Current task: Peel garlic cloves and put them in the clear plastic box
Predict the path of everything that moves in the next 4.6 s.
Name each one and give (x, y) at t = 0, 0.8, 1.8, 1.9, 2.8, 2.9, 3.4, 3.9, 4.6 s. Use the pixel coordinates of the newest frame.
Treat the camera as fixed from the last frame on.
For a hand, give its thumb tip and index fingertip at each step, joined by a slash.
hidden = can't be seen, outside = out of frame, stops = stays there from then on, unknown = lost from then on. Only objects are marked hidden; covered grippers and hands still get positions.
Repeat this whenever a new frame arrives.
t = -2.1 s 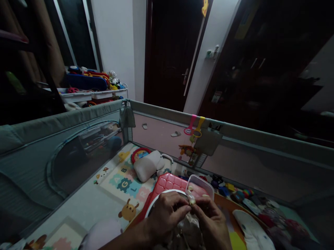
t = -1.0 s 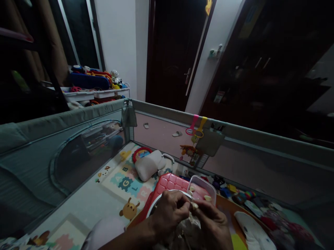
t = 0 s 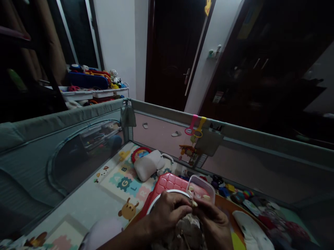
small pale garlic clove: (194, 203) (190, 203) (189, 209) (189, 208) (187, 208) (186, 208) (183, 197) (185, 198) (204, 188)
left hand: (190, 209)/(195, 211) (185, 202)/(188, 207) (187, 209)/(192, 196) (188, 209)/(192, 194) (181, 210)/(192, 190) (182, 210)/(192, 189) (185, 191)/(186, 195) (186, 192)/(183, 201) (182, 193)/(182, 190)
right hand: (193, 207)/(194, 199) (189, 209)/(192, 203) (190, 211)/(186, 213) (191, 209)/(187, 211) (192, 210)/(185, 202) (193, 211)/(188, 215) (189, 205)/(183, 206) (190, 204)/(184, 201) (205, 188)/(203, 189)

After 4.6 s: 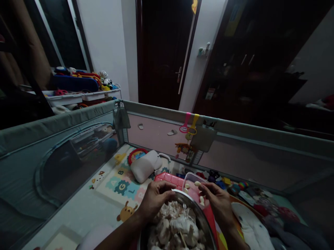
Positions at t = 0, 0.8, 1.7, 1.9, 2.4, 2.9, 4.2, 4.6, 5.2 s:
garlic head remnant with long stalk: (183, 238) hidden (178, 221) (180, 220) (185, 220) (181, 220) hidden hidden hidden
left hand: (176, 192)/(177, 189) (174, 202)/(179, 199) (175, 208)/(179, 212) (175, 210)/(179, 212) (180, 207)/(184, 203) (178, 208)/(187, 199) (174, 184)/(171, 186) (175, 188)/(173, 188) (180, 199)/(180, 200)
right hand: (199, 184)/(198, 185) (182, 223)/(181, 211) (180, 207)/(177, 204) (179, 208)/(177, 210) (182, 225)/(179, 207) (186, 212)/(184, 213) (188, 209)/(183, 199) (181, 207)/(181, 217) (180, 203)/(179, 195)

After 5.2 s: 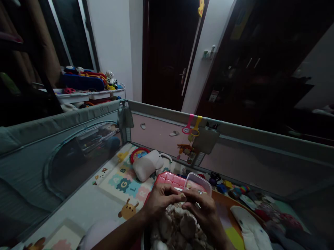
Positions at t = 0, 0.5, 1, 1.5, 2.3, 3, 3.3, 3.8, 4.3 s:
garlic clove with brownish skin: (184, 199) (183, 198) (184, 196) (185, 196) (184, 196) (186, 197) (200, 195) (190, 199) (185, 201)
left hand: (183, 197)/(183, 197) (183, 196)/(180, 204) (185, 194)/(179, 198) (184, 196)/(187, 200) (181, 198)/(184, 204) (179, 195)/(182, 201) (179, 206)/(180, 209) (182, 201)/(186, 204) (182, 204)/(186, 208)
right hand: (183, 201)/(182, 193) (184, 200)/(182, 197) (184, 197)/(182, 197) (185, 200)/(183, 194) (192, 202)/(182, 198) (187, 200)/(187, 195) (197, 194)/(198, 190) (189, 202)/(190, 200) (191, 209)/(184, 205)

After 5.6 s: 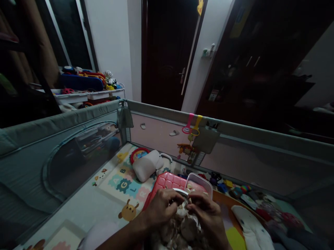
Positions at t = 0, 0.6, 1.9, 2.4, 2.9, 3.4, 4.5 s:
left hand: (177, 204)/(188, 204) (181, 203)/(187, 207) (188, 206)/(192, 204) (184, 201)/(188, 201) (181, 201)/(186, 204) (175, 198)/(179, 202) (182, 202)/(184, 207)
right hand: (186, 202)/(188, 197) (186, 201)/(184, 208) (190, 202)/(193, 206) (188, 202)/(187, 197) (189, 205)/(181, 199) (190, 199)/(190, 196) (187, 203)/(185, 201)

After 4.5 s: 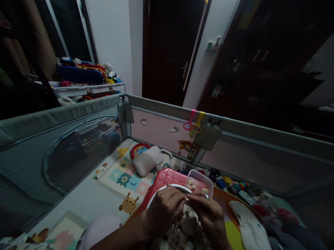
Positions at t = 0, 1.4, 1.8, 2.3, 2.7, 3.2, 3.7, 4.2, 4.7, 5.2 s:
garlic clove with brownish skin: (187, 197) (210, 192) (197, 200) (192, 201) (192, 200) (188, 198) (185, 197) (186, 199) (202, 191) (191, 196)
left hand: (184, 199)/(186, 204) (183, 201)/(184, 205) (188, 205)/(192, 203) (188, 201)/(191, 204) (189, 200)/(192, 203) (187, 198)/(191, 202) (183, 198)/(187, 202) (183, 196)/(184, 205) (176, 193)/(179, 197) (184, 200)/(191, 201)
right hand: (189, 200)/(187, 199) (215, 181)/(205, 180) (211, 185)/(194, 185) (195, 199)/(188, 183) (192, 201)/(192, 198) (189, 202)/(187, 196) (189, 202)/(183, 196) (192, 204)/(183, 197) (200, 191)/(197, 184) (193, 199)/(191, 191)

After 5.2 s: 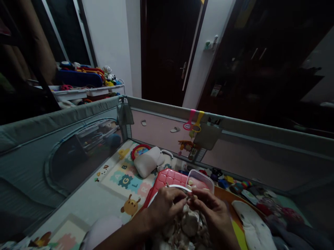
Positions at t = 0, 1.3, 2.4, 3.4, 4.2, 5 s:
garlic clove with brownish skin: (191, 197) (185, 202) (187, 198) (183, 198) (189, 195) (185, 201)
left hand: (184, 200)/(191, 201) (182, 201)/(188, 206) (186, 199)/(192, 201) (180, 196)/(183, 200) (180, 205)/(187, 206) (180, 197)/(183, 203)
right hand: (192, 199)/(191, 191) (189, 206)/(185, 202) (187, 200)/(188, 197) (185, 207)/(181, 198) (189, 198)/(188, 188) (191, 207)/(183, 202)

